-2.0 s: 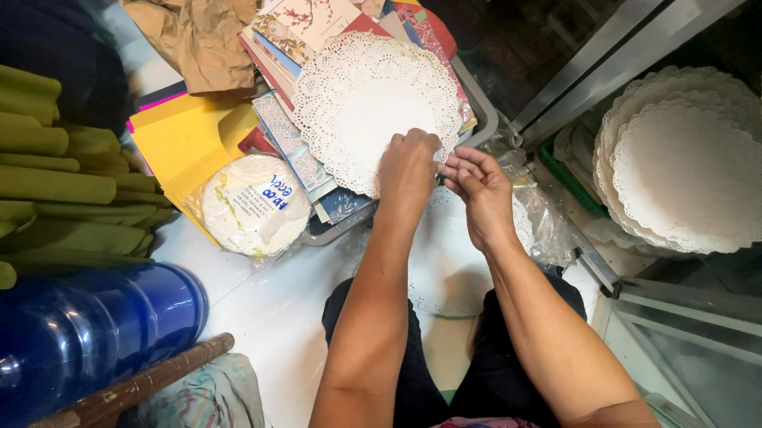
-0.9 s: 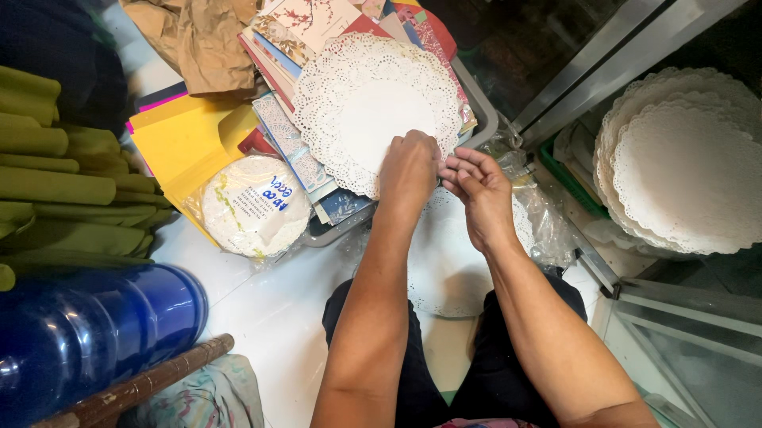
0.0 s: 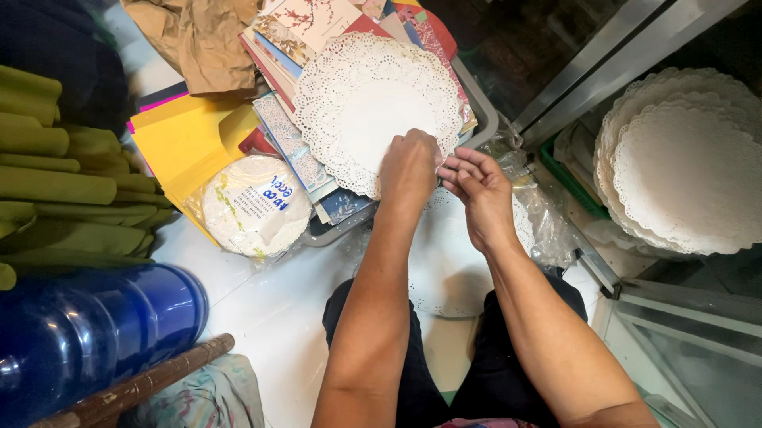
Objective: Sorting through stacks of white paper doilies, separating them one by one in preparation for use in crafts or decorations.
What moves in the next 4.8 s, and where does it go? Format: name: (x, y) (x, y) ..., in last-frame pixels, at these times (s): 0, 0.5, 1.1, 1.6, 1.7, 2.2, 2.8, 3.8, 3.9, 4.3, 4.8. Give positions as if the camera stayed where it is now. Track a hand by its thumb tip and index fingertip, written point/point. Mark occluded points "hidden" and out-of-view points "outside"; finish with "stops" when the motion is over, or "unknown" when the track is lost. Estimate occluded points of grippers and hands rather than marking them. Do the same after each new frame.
white lace paper doily: (385, 126) (385, 126) (385, 126) (387, 129) (390, 129) (393, 125) (415, 123) (574, 158) (600, 170) (679, 200) (685, 176)
left hand: (437, 157)/(434, 163) (430, 157)/(432, 156) (427, 152)/(431, 156) (435, 147)/(442, 150) (432, 141)/(439, 144) (421, 127)/(426, 125) (433, 112)/(440, 111) (507, 153)/(514, 123) (534, 165)/(546, 139) (618, 187)/(629, 169) (540, 184)/(548, 170)
right hand: (461, 173)/(459, 150) (460, 173)/(458, 152) (461, 157)/(448, 152) (463, 150)/(431, 149) (454, 156)/(431, 148) (461, 113)/(410, 116) (475, 95)/(417, 107) (719, 187)/(634, 150) (758, 207)/(679, 165) (712, 234)/(728, 209) (719, 226)/(758, 203)

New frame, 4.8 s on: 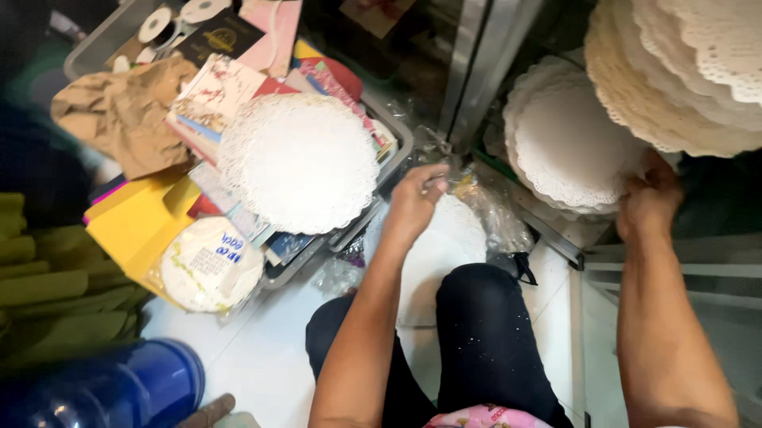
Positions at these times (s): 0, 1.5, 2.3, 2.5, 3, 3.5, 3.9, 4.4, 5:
white lace paper doily: (580, 143) (542, 160) stops
left hand: (442, 181)/(447, 167) (351, 200)/(350, 187) (359, 196)/(353, 193) (361, 199)/(357, 197) (348, 195)/(347, 197) stops
right hand: (626, 178)/(650, 150) (367, 196)/(361, 185) stops

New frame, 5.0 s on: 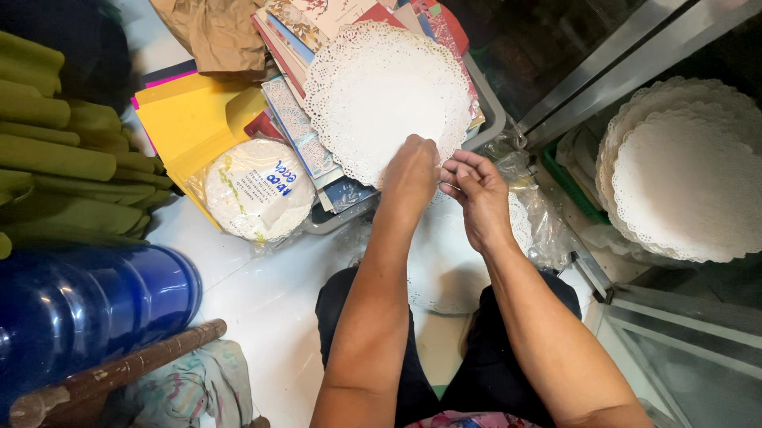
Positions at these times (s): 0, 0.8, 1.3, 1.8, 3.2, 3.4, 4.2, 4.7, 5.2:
white lace paper doily: (393, 115) (393, 115) (393, 114) (397, 116) (704, 202) (734, 190) (739, 194) (706, 190) (693, 185)
left hand: (432, 164)/(431, 161) (428, 163)/(427, 163) (428, 165)/(427, 158) (439, 158)/(442, 158) (629, 194)/(642, 166) (645, 186)/(659, 160) (485, 146)/(490, 127) (419, 134)/(423, 117) (426, 148)/(438, 123)
right hand: (460, 170)/(457, 152) (458, 170)/(456, 152) (460, 169)/(458, 151) (470, 151)/(444, 147) (720, 250)/outside (726, 235)/outside (626, 217)/(676, 184) (611, 201)/(640, 170) (474, 150)/(473, 135)

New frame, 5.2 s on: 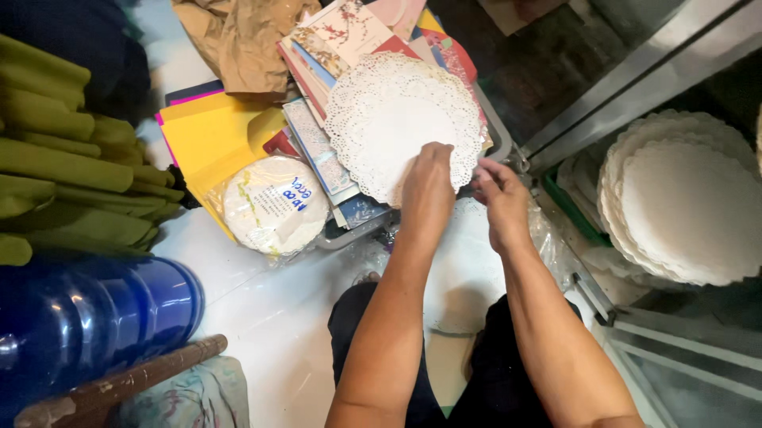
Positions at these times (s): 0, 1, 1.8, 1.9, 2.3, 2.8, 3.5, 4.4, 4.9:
left hand: (440, 170)/(452, 147) (465, 184)/(456, 160) (459, 182)/(448, 168) (460, 181)/(449, 168) (458, 179)/(450, 167) (454, 174)/(450, 166) (455, 174)/(452, 165) (453, 176)/(453, 172) (451, 166)/(451, 167)

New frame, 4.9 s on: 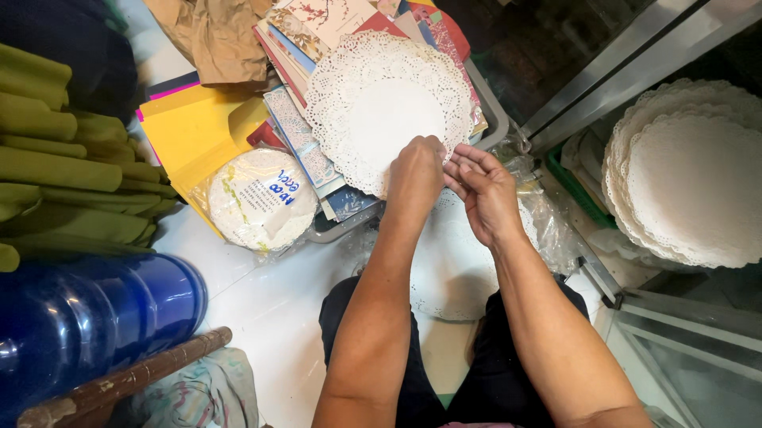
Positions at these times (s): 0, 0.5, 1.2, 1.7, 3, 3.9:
right hand: (462, 167)/(460, 148) (461, 167)/(461, 147) (461, 166)/(463, 146) (461, 166)/(462, 147) (457, 161)/(472, 137) (427, 169)/(442, 137)

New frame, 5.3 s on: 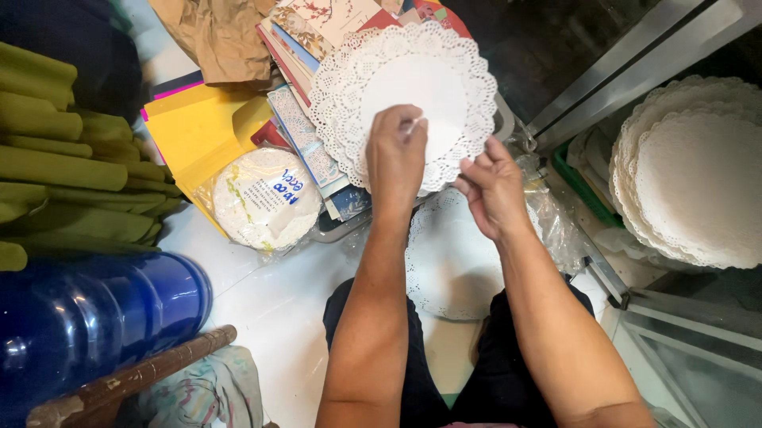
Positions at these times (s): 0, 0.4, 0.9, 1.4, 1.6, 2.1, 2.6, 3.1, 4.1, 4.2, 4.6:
white lace paper doily: (416, 106) (460, 83) (494, 115) (670, 190) (703, 181) (709, 184) stops
left hand: (419, 125)/(422, 115) (407, 108)/(369, 96) (464, 122)/(432, 70) (626, 206)/(612, 148) (613, 205)/(618, 166) (473, 133)/(477, 110) (436, 140)/(440, 117) (445, 163)/(454, 141) (437, 152)/(446, 134) (436, 150)/(442, 134) (418, 132)/(419, 118)
right hand: (464, 167)/(471, 132) (511, 162)/(518, 136) (547, 145)/(553, 129) (702, 229)/(740, 209) (746, 224)/outside (732, 224)/outside (481, 164)/(486, 152) (467, 164)/(462, 155) (472, 159)/(460, 149) (467, 159)/(456, 152) (467, 154)/(460, 152)

